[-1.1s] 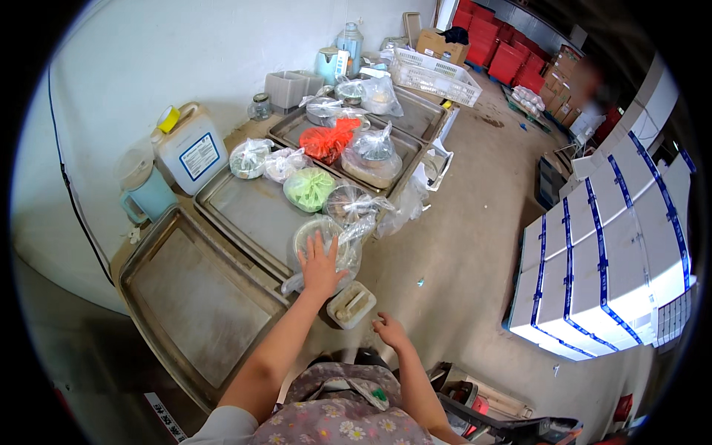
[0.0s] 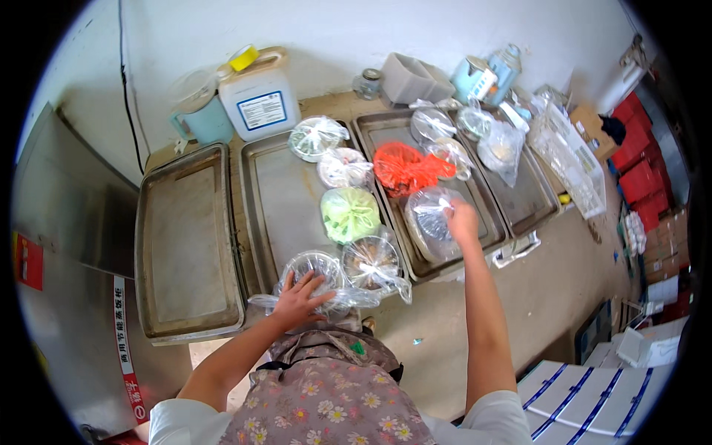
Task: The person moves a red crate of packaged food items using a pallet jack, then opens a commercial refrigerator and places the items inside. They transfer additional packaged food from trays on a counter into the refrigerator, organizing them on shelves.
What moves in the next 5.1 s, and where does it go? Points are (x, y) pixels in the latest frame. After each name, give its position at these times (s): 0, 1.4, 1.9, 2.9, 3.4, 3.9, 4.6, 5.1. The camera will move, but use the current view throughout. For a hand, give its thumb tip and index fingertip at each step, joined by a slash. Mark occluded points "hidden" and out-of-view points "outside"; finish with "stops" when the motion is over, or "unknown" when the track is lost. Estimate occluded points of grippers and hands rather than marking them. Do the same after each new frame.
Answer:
bowl wrapped in red plastic bag: (400, 168) (403, 172) (326, 145) (250, 189) (234, 210) (266, 210) (284, 237) (282, 241)
bowl of dark food in clear bag: (434, 216) (298, 218) (299, 222) (301, 238) (299, 198) (300, 191) stops
left hand: (321, 320)/(333, 295) (319, 243)/(308, 224) (319, 243)/(309, 223) (321, 236)/(318, 221) (305, 205)/(303, 192) (243, 190)/(251, 198) (266, 226)/(263, 218) (306, 238)/(294, 211)
right hand: (446, 211)/(451, 207) (411, 170)/(416, 170) (337, 125)/(339, 123) (251, 180)/(258, 174) (246, 200)/(253, 190) (267, 218)/(272, 211) (276, 252)/(279, 244) (409, 238)/(415, 233)

